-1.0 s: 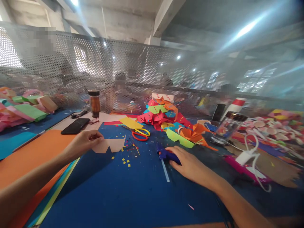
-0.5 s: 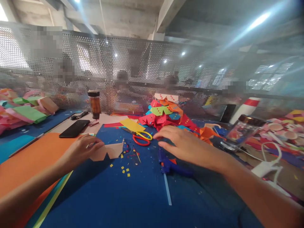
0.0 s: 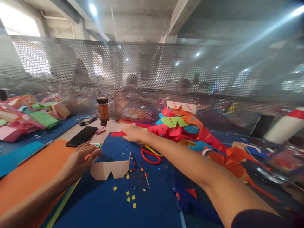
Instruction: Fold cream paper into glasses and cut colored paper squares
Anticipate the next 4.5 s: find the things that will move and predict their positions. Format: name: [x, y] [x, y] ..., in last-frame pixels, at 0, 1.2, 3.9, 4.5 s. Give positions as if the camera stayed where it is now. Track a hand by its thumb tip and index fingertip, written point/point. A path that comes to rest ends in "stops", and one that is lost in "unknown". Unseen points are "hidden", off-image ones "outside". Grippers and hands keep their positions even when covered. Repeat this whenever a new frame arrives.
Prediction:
lime green paper sheet: hidden [139, 129] [123, 130] [123, 132]

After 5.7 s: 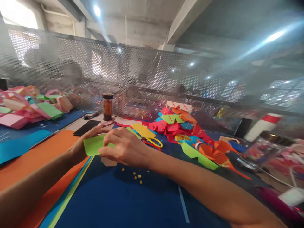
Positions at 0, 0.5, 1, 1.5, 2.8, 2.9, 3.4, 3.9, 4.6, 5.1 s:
lime green paper sheet: [99, 144] [111, 148] [119, 152] [113, 165] [123, 189] [129, 194] [116, 201] [112, 190] stops
red and yellow scissors: [151, 142] [151, 142] [151, 142] [151, 142] [176, 160] [180, 160] [175, 172] [175, 175] [170, 174] [169, 175]
left hand: [102, 125]/[114, 131] [110, 135]/[113, 123] [114, 145]/[119, 136] [120, 149]/[119, 149] [131, 168]/[130, 166] [138, 176]/[137, 172] [142, 168]/[139, 169] [133, 155]/[128, 159] [132, 155]/[128, 157] [132, 156]/[129, 159]
right hand: [103, 154]/[101, 153] [139, 122]/[141, 114] [139, 131]/[138, 125] [145, 132]/[143, 132] [167, 159]/[165, 170] [167, 166]/[167, 170] [171, 188]/[165, 176] [174, 179]/[184, 184] [172, 182]/[177, 182] [173, 184]/[177, 184]

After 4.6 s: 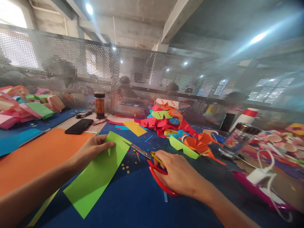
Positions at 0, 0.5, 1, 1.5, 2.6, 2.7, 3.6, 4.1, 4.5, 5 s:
lime green paper sheet: [97, 174] [98, 175] [98, 175] [97, 176] [97, 176] [97, 176] [97, 177] [97, 180] [97, 182] [97, 183]
left hand: [118, 145]/[115, 148] [119, 146]/[116, 150] [119, 145]/[116, 149] [119, 146]/[116, 150] [119, 146]/[117, 150] [120, 146]/[117, 150] [119, 146]/[116, 150] [120, 149]/[119, 152] [122, 151]/[118, 155] [122, 151]/[118, 155]

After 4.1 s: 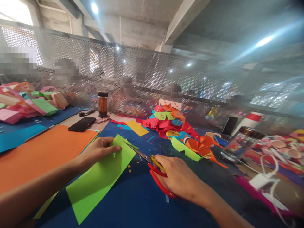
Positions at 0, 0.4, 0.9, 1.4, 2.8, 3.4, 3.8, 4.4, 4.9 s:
lime green paper sheet: [100, 177] [100, 180] [100, 181] [100, 181] [98, 183] [98, 184] stops
left hand: [123, 148]/[122, 150] [125, 150]/[121, 153] [125, 150]/[121, 154] [125, 151]/[120, 155] [124, 146]/[120, 153] [125, 149]/[119, 156] stops
right hand: [155, 171]/[160, 172] [154, 173]/[158, 172] [154, 172]/[158, 172] [154, 172]/[160, 175] [155, 172]/[160, 174] [153, 172]/[158, 174] [151, 174]/[156, 175] stops

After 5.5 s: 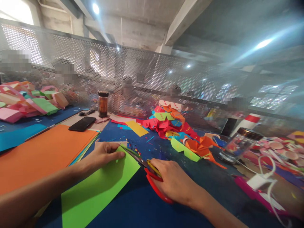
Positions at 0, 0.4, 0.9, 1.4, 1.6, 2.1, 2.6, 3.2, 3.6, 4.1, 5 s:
lime green paper sheet: [99, 186] [99, 186] [99, 186] [106, 189] [110, 190] [120, 129] [134, 116] [130, 123] stops
red and yellow scissors: [149, 168] [148, 169] [148, 169] [153, 168] [155, 164] [165, 147] [165, 148] [159, 151] [157, 152] [157, 153] [156, 157]
thin green paper strip: hidden hidden hidden hidden hidden [133, 164] [133, 164] [133, 164] [135, 165] [145, 165] [149, 173]
left hand: [128, 155]/[121, 160] [128, 155]/[122, 160] [129, 154]/[123, 160] [136, 159]/[127, 165] [139, 167]/[134, 169] [127, 123]/[126, 126] [130, 112]/[129, 111] [124, 159]/[121, 161] [126, 159]/[121, 163] [131, 167]/[132, 170] [143, 171]/[143, 171]
right hand: [149, 176]/[155, 176] [150, 175]/[155, 177] [150, 175]/[156, 177] [144, 173]/[148, 174] [148, 171]/[150, 173] [159, 149]/[159, 155] [158, 151]/[159, 156] [152, 156]/[157, 161] [151, 158]/[157, 162] [147, 158]/[150, 160] [148, 163]/[152, 166]

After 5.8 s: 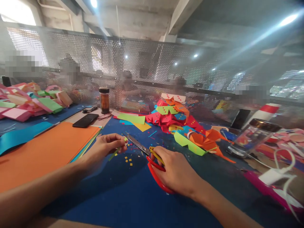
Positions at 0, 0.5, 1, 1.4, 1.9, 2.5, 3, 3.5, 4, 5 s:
thin green paper strip: [117, 148] [112, 144] [114, 145] stops

